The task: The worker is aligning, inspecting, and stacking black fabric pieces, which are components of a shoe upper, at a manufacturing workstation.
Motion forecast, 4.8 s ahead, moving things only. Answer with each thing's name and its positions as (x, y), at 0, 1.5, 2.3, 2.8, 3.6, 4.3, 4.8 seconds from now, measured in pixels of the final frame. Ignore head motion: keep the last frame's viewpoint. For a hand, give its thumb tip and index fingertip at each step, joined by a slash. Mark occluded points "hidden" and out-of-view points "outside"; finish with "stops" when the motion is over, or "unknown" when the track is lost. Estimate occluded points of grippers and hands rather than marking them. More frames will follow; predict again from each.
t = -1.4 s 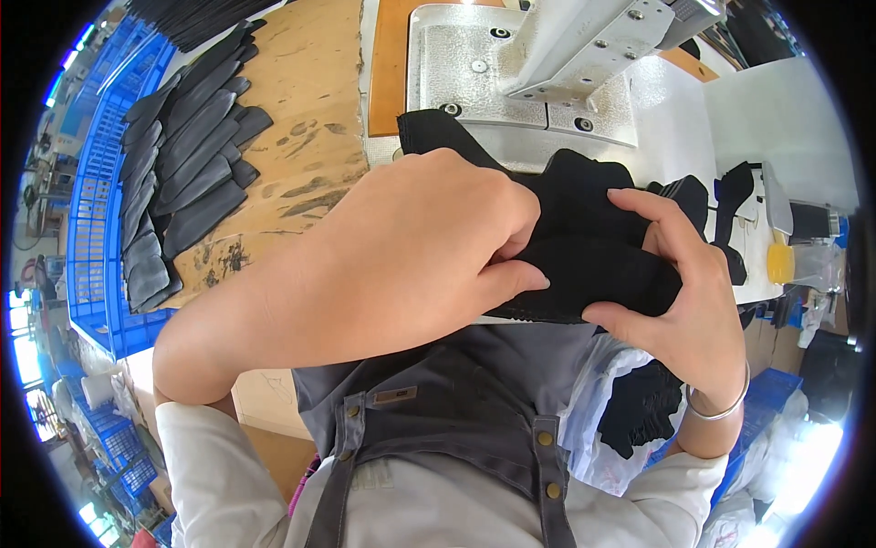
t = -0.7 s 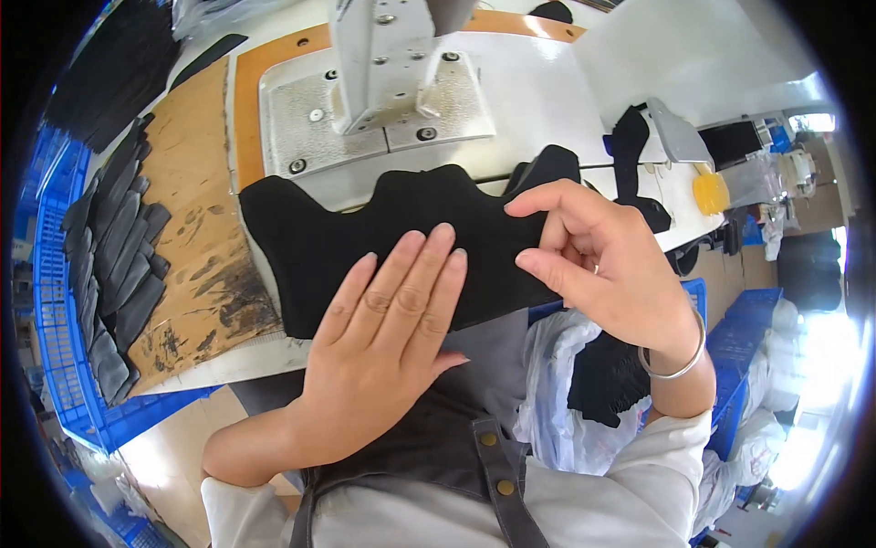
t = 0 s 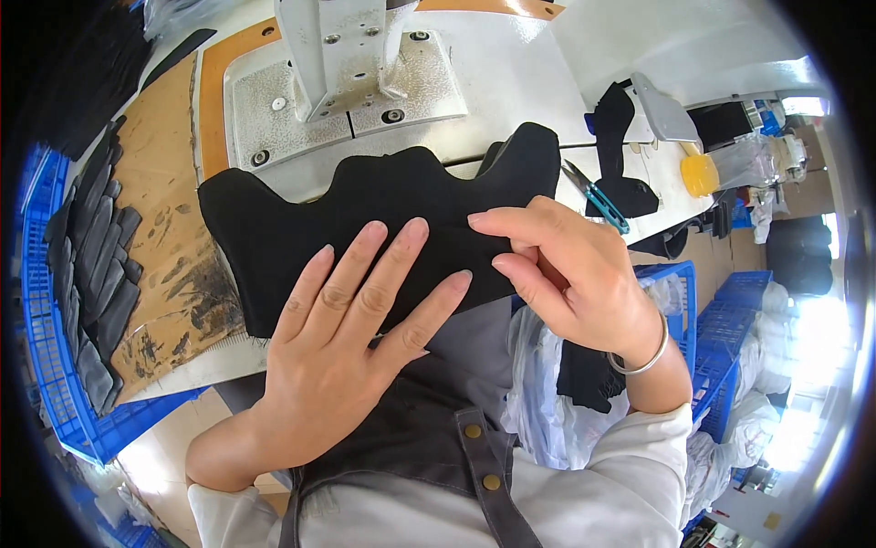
black scalloped shoe upper fabric piece: (390, 219) (390, 219) (433, 218) (123, 86) (239, 51) stops
left hand: (407, 350)/(452, 278) (411, 346)/(476, 295) (423, 313)/(403, 206) (125, 135)/(113, 84) (98, 277)/(92, 270) (111, 247)/(100, 256) (112, 248)/(102, 255)
right hand: (507, 265)/(488, 222) (513, 274)/(467, 217) (526, 264)/(530, 222) (517, 272)/(512, 201) (496, 285)/(472, 230) (395, 289)/(345, 274) (425, 306)/(382, 297)

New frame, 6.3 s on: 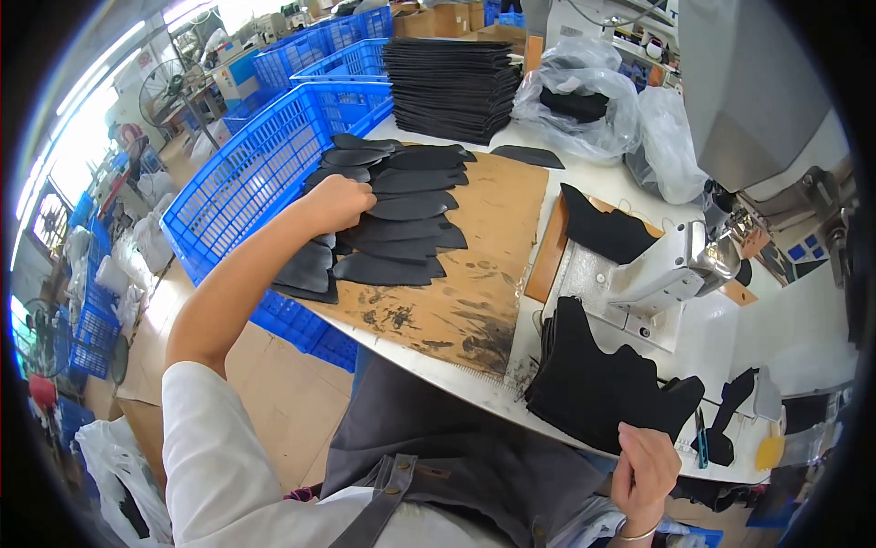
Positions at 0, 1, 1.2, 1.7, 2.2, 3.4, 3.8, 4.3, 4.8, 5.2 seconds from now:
small black oblong reinforcement patch: (345, 219) (624, 413) (612, 421) (612, 406) (613, 399) hidden hidden hidden hidden (649, 398)
left hand: (355, 211)/(361, 207) (609, 437)/(641, 425) (593, 443)/(628, 380) (593, 400)/(575, 395) (588, 391)/(567, 390) (617, 438)/(627, 382) (642, 412)/(649, 358) (656, 393)/(628, 378) (649, 409)/(624, 378) (627, 412)/(607, 386)
right hand: (625, 452)/(626, 435) (649, 413)/(598, 422) (645, 422)/(608, 424) (635, 423)/(641, 398) (637, 413)/(642, 393) (652, 403)/(668, 383) (662, 384)/(679, 362) (673, 400)/(689, 372) (662, 405)/(680, 382) (651, 429)/(667, 407)

